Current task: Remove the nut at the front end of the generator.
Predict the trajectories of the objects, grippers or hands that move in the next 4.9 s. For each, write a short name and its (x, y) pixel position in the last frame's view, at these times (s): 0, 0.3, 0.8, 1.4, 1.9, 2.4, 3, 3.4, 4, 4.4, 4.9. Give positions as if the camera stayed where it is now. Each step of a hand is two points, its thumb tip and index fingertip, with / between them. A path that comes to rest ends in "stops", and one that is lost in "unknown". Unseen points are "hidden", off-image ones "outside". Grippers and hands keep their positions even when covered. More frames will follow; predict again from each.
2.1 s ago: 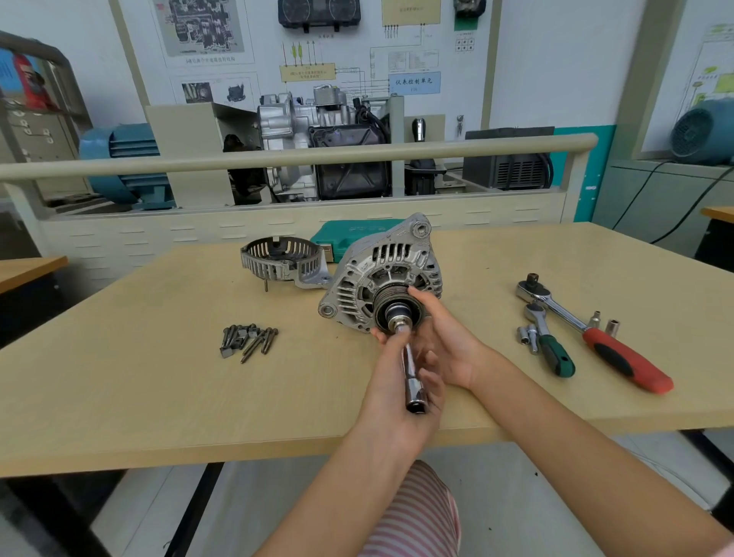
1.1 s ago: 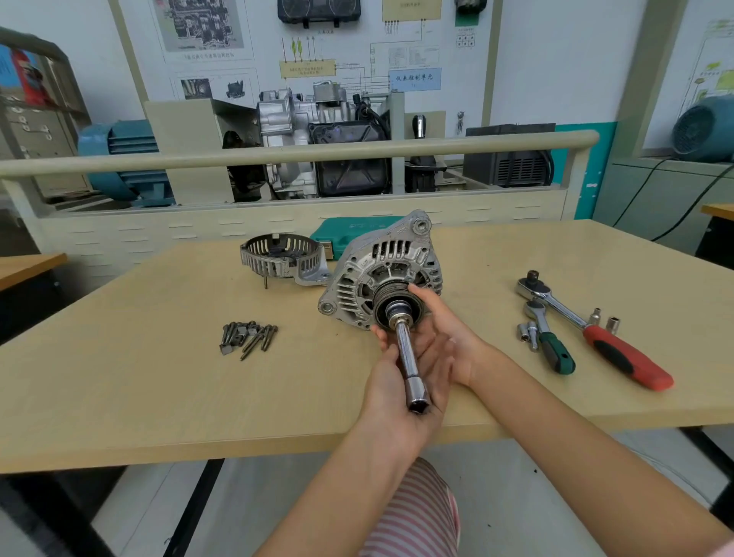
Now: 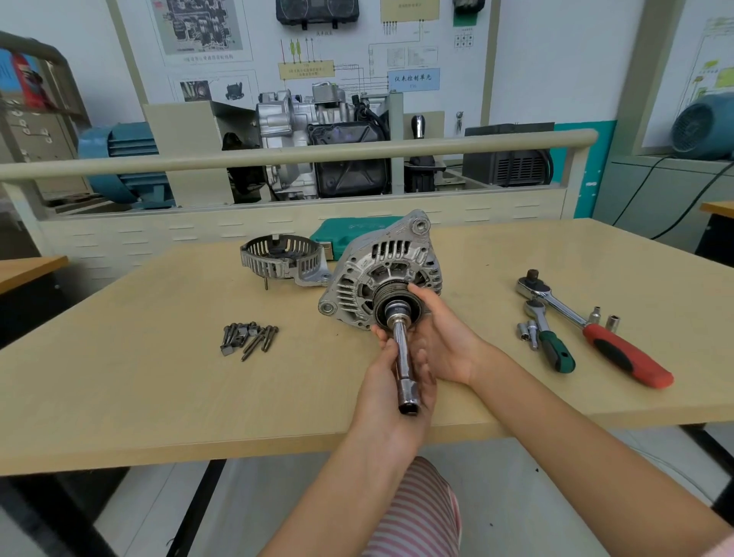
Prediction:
left hand: (404, 338)/(418, 335) (412, 329)/(421, 335) (408, 331)/(422, 331) (403, 333)/(420, 332) (403, 335)/(420, 334) (404, 333)/(429, 338) (403, 334)/(431, 335) (419, 335)/(424, 335) (400, 336)/(420, 338) (416, 337)/(420, 336) (419, 335)/(421, 338)

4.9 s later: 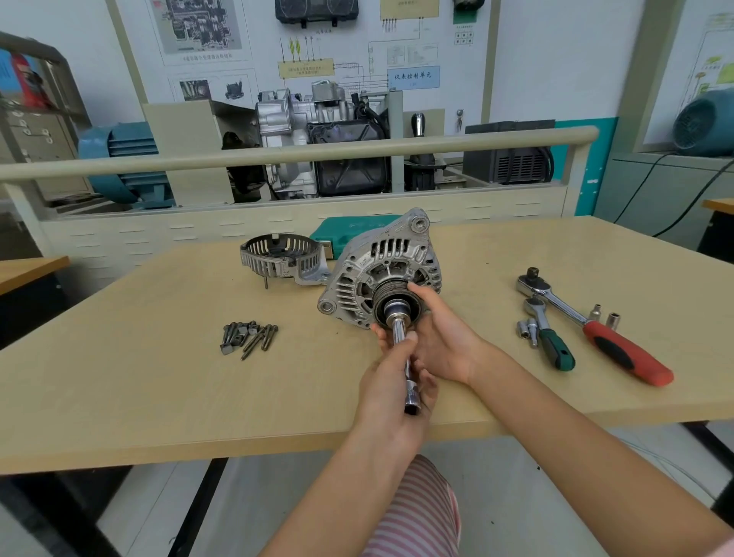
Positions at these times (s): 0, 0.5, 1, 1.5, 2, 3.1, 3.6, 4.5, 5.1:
left hand: (419, 333)/(421, 337) (424, 332)/(427, 331) (405, 329)/(424, 333) (401, 334)/(430, 342) (401, 336)/(431, 344) (415, 337)/(423, 338) (428, 336)/(429, 338) (407, 331)/(440, 336) (406, 326)/(432, 338)

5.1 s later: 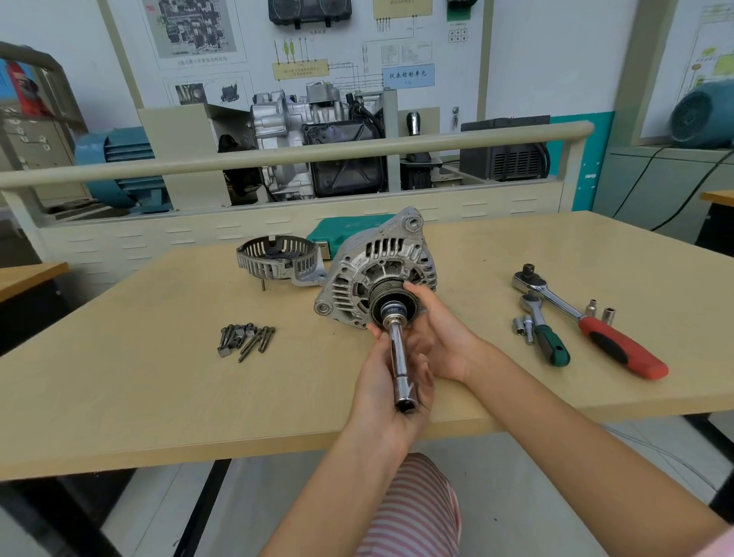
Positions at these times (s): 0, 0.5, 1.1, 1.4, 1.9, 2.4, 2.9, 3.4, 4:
chrome extension bar: (400, 366) (399, 368) (396, 368) (397, 369) (362, 364) (318, 356) (303, 338) (213, 334) (250, 338)
large chrome socket: (393, 314) (394, 313) (395, 313) (392, 314) (390, 317) (370, 342) (346, 350) (254, 294) (289, 306)
silver hex nut: hidden hidden hidden hidden hidden hidden (370, 364) (284, 343) (272, 345)
left hand: (400, 325)/(426, 337) (399, 334)/(429, 340) (398, 336)/(419, 342) (406, 330)/(414, 336) (370, 346)/(379, 355) (336, 356)/(336, 370) (281, 325)/(303, 322) (229, 332)/(235, 319) (261, 341)/(269, 338)
right hand: (395, 283)/(366, 312) (396, 283)/(366, 316) (395, 284)/(365, 312) (397, 283)/(366, 314) (412, 286)/(367, 320) (383, 313)/(358, 353) (343, 340)/(343, 360) (284, 354)/(287, 356) (286, 288)/(276, 321)

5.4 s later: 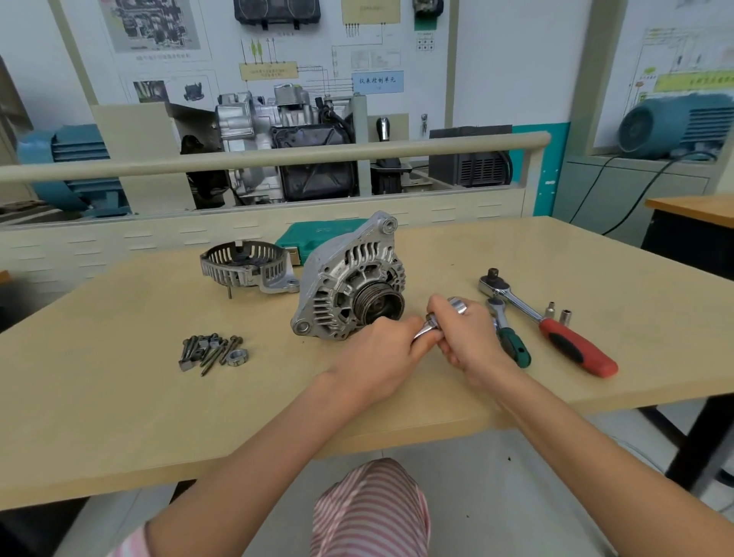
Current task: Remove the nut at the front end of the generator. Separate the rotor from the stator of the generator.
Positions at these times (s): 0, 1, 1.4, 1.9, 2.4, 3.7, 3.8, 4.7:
chrome extension bar: (420, 333) (464, 369) (499, 365) (494, 351) stops
large chrome socket: (451, 309) (468, 270) (468, 286) (476, 293) hidden (475, 291) stops
black grooved pulley: (380, 306) (380, 306) (380, 306) (380, 306) (380, 306) (311, 294) (311, 294) (292, 304)
left hand: (440, 329)/(413, 343) (460, 315)/(450, 318) (486, 319)/(482, 338) (486, 331)/(483, 342) (406, 325)/(405, 330) (298, 268)/(316, 299) (299, 272)/(317, 293) (280, 277)/(302, 301)
right hand: (431, 307)/(441, 322) (457, 281)/(472, 271) (467, 291)/(456, 280) (477, 289)/(460, 274) (396, 238)/(381, 248) (395, 261)/(385, 277) stops

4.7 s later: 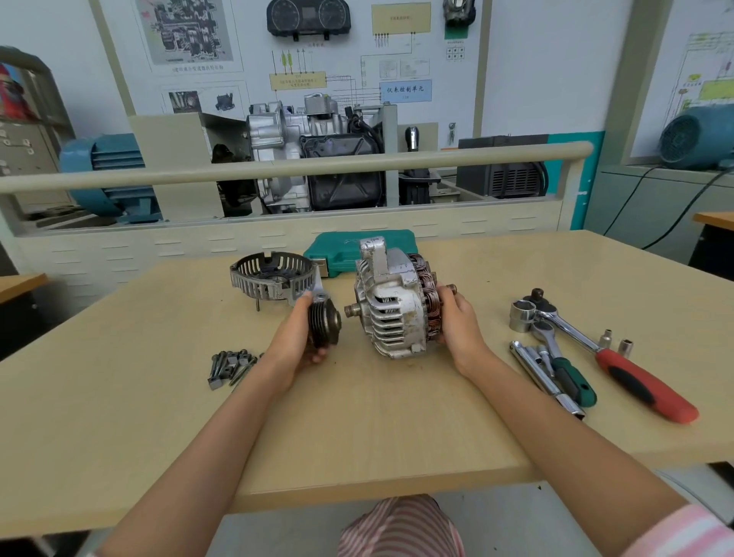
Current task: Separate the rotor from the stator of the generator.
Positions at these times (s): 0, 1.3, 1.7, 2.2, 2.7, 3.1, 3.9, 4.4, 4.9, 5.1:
silver alternator body: (397, 302) (398, 304) (395, 302) (360, 300) (340, 308) (370, 314) (382, 311) (362, 323) stops
black grooved pulley: (325, 323) (273, 324) (253, 325) stops
left hand: (312, 293)/(334, 318) (282, 320)/(275, 281) (396, 245)/(363, 253) (313, 258)/(334, 273) (284, 289)/(310, 298) (312, 295)/(343, 294) (321, 243)/(334, 241) (328, 295)/(348, 289) (368, 366)/(337, 275) (373, 364)/(337, 276)
right hand: (434, 283)/(421, 292) (436, 285)/(424, 296) (434, 292)/(425, 300) (358, 333)/(394, 265) (339, 342)/(373, 276) (370, 354)/(399, 283) (388, 354)/(430, 255) (355, 366)/(404, 259) (368, 371)/(389, 273) (367, 370)/(380, 276)

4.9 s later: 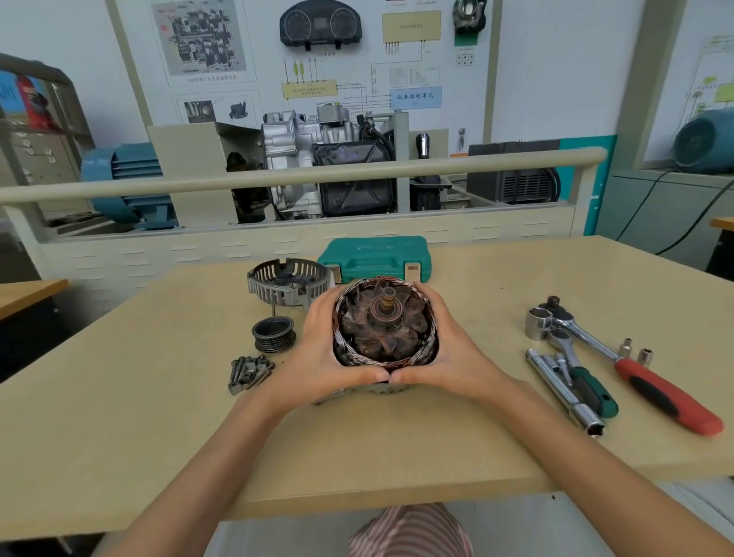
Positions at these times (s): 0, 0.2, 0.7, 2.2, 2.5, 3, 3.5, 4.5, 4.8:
left hand: (388, 374)/(356, 284) (393, 372)/(357, 284) (384, 386)/(353, 281) (402, 372)/(362, 286) (405, 379)/(361, 290) (409, 377)/(359, 294) (382, 392)/(352, 265) (399, 384)/(367, 280) (410, 383)/(375, 284)
right hand: (386, 378)/(406, 281) (386, 377)/(399, 285) (393, 391)/(420, 287) (406, 361)/(424, 289) (399, 363)/(433, 280) (383, 389)/(439, 271) (386, 384)/(420, 280) (397, 386)/(414, 291) (397, 367)/(421, 281)

